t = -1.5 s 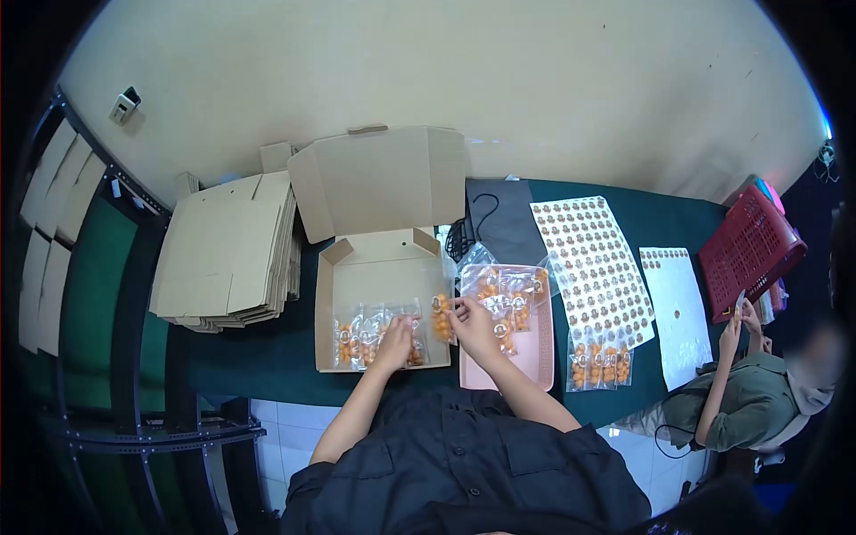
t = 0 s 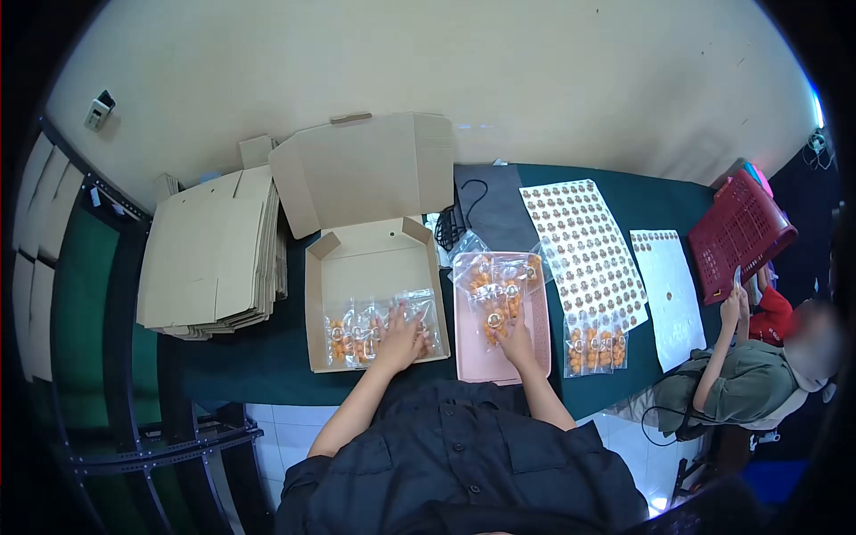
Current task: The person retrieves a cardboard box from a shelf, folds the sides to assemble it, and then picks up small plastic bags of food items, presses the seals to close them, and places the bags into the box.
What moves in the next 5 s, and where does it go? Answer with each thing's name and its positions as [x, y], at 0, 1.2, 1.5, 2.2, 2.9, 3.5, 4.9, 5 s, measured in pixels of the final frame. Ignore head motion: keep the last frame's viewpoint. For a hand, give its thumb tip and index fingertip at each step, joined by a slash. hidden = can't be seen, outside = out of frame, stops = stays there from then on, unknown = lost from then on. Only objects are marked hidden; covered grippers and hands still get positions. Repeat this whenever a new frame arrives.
clear bag of orange snacks: [495, 320] [494, 310] [500, 330] [419, 374] [333, 371] [322, 354] [288, 351] [304, 347]
left hand: [428, 337]/[423, 318] [399, 339]/[385, 323] [461, 325]/[450, 292] [419, 357]/[425, 347] [348, 366]/[348, 342] [336, 360]/[335, 328] [316, 348]/[320, 330] [315, 344]/[319, 335]
right hand: [495, 330]/[522, 303] [493, 313]/[501, 301] [499, 324]/[506, 311] [430, 365]/[433, 349] [354, 354]/[356, 345] [342, 330]/[343, 331] [318, 330]/[328, 310] [326, 333]/[333, 320]

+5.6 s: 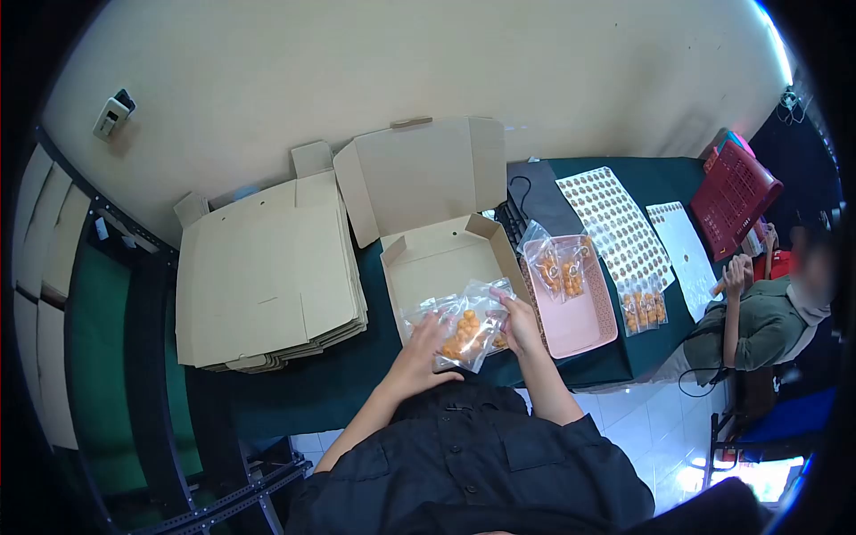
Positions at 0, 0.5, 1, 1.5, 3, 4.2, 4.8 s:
clear bag of orange snacks: [468, 330] [429, 290] [417, 281] [424, 280] stops
clear bag of orange snacks: [571, 277] [571, 277] [571, 277] [574, 279] [458, 332] [471, 334] [462, 336]
left hand: [454, 359]/[449, 316] [417, 313]/[419, 302] [414, 349]/[407, 335] [412, 343]/[415, 340] [448, 319]/[451, 313] [477, 343]/[470, 320] [451, 321]/[455, 319]
right hand: [500, 296]/[491, 292] [470, 294]/[468, 295] [443, 285]/[447, 277] [549, 262]/[572, 249] [468, 318]/[458, 314] [482, 316]/[470, 318] [478, 319]/[463, 317]

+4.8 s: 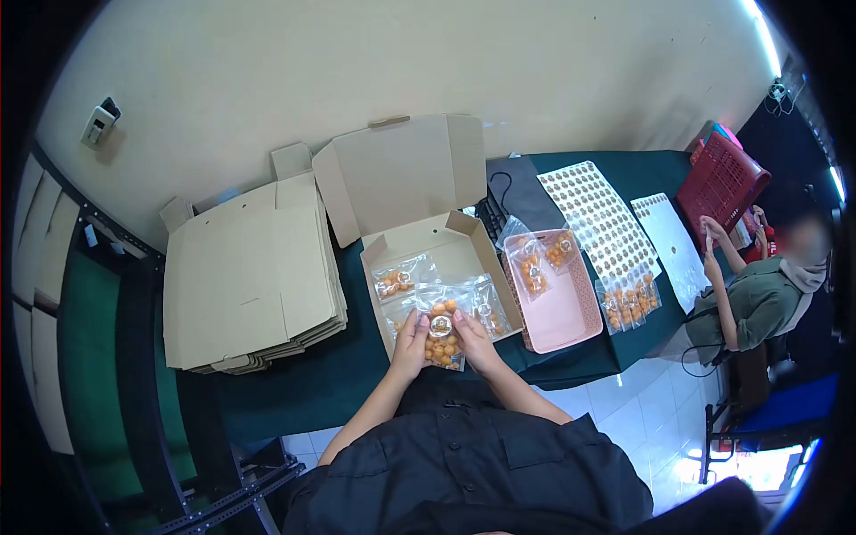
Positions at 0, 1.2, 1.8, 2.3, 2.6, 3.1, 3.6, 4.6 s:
left hand: [428, 318]/[433, 315] [418, 322]/[413, 299] [429, 307]/[435, 299] [434, 310]/[433, 288] [446, 322]/[441, 308] [427, 315]/[432, 305] [440, 316]/[440, 310] [420, 310]/[429, 307]
right hand: [456, 315]/[441, 314] [475, 305]/[462, 305] [450, 304]/[443, 302] [467, 299]/[460, 289] [450, 302]/[463, 274] [475, 295]/[458, 297] [463, 311]/[446, 300] [454, 315]/[437, 312]

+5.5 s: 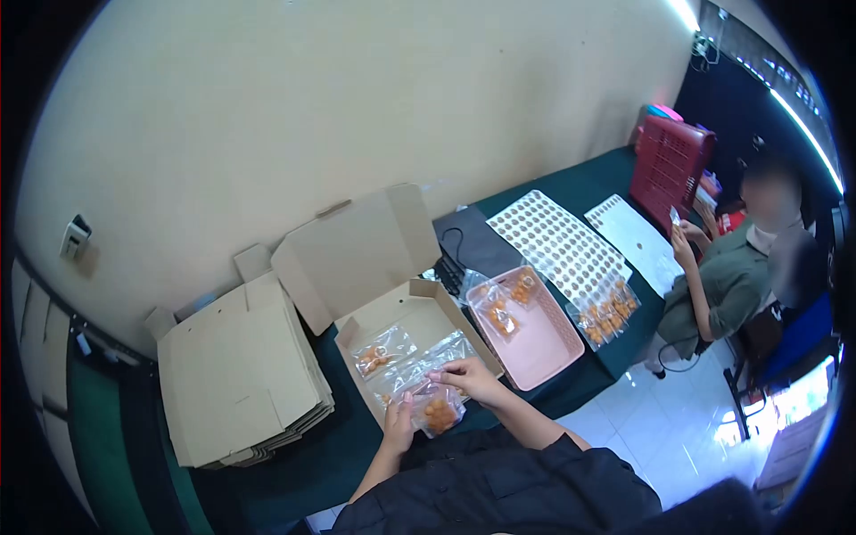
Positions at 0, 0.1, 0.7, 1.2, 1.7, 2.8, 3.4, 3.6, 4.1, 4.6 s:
clear bag of orange snacks: [436, 407] [440, 402] [442, 373] [409, 336] [416, 325] stops
clear bag of orange snacks: [499, 313] [499, 313] [499, 313] [499, 313] [501, 315] [428, 368] [434, 387] stops
left hand: [412, 395]/[426, 388] [407, 394]/[424, 386] [432, 403]/[442, 377] [390, 350]/[373, 337] [410, 355]/[402, 329] [427, 359]/[422, 349] [425, 377]/[430, 368] [423, 377]/[427, 369] [438, 386]/[431, 367] [436, 393]/[425, 372]
right hand: [436, 380]/[429, 376] [440, 372]/[433, 372] [466, 345]/[455, 343] [444, 333]/[444, 331] [467, 317]/[470, 304] [437, 358]/[440, 346] [438, 374]/[426, 368] [444, 371]/[434, 371] [442, 373]/[430, 364] [443, 375]/[438, 376]

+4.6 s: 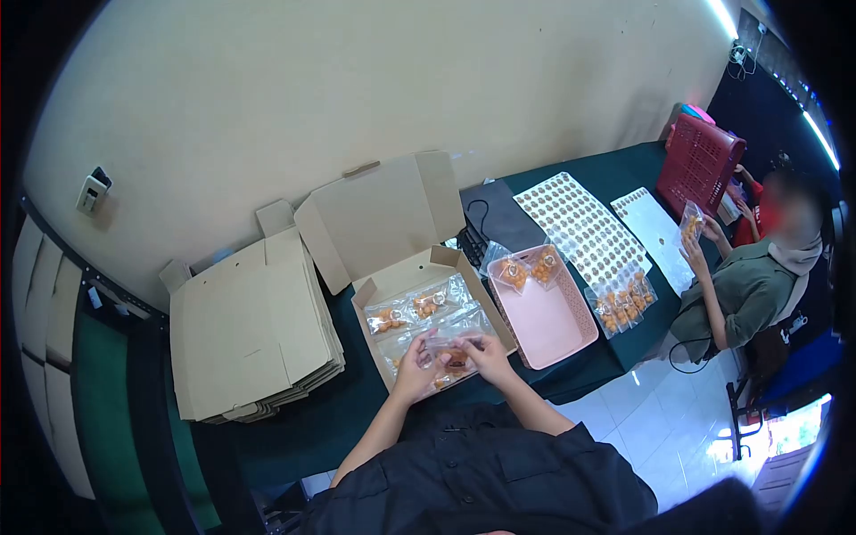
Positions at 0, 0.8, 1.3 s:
left hand: [450, 360]/[441, 338] [442, 353]/[435, 332] [415, 347]/[420, 330]
right hand: [459, 343]/[453, 344] [442, 346]/[442, 325] [468, 326]/[452, 321]

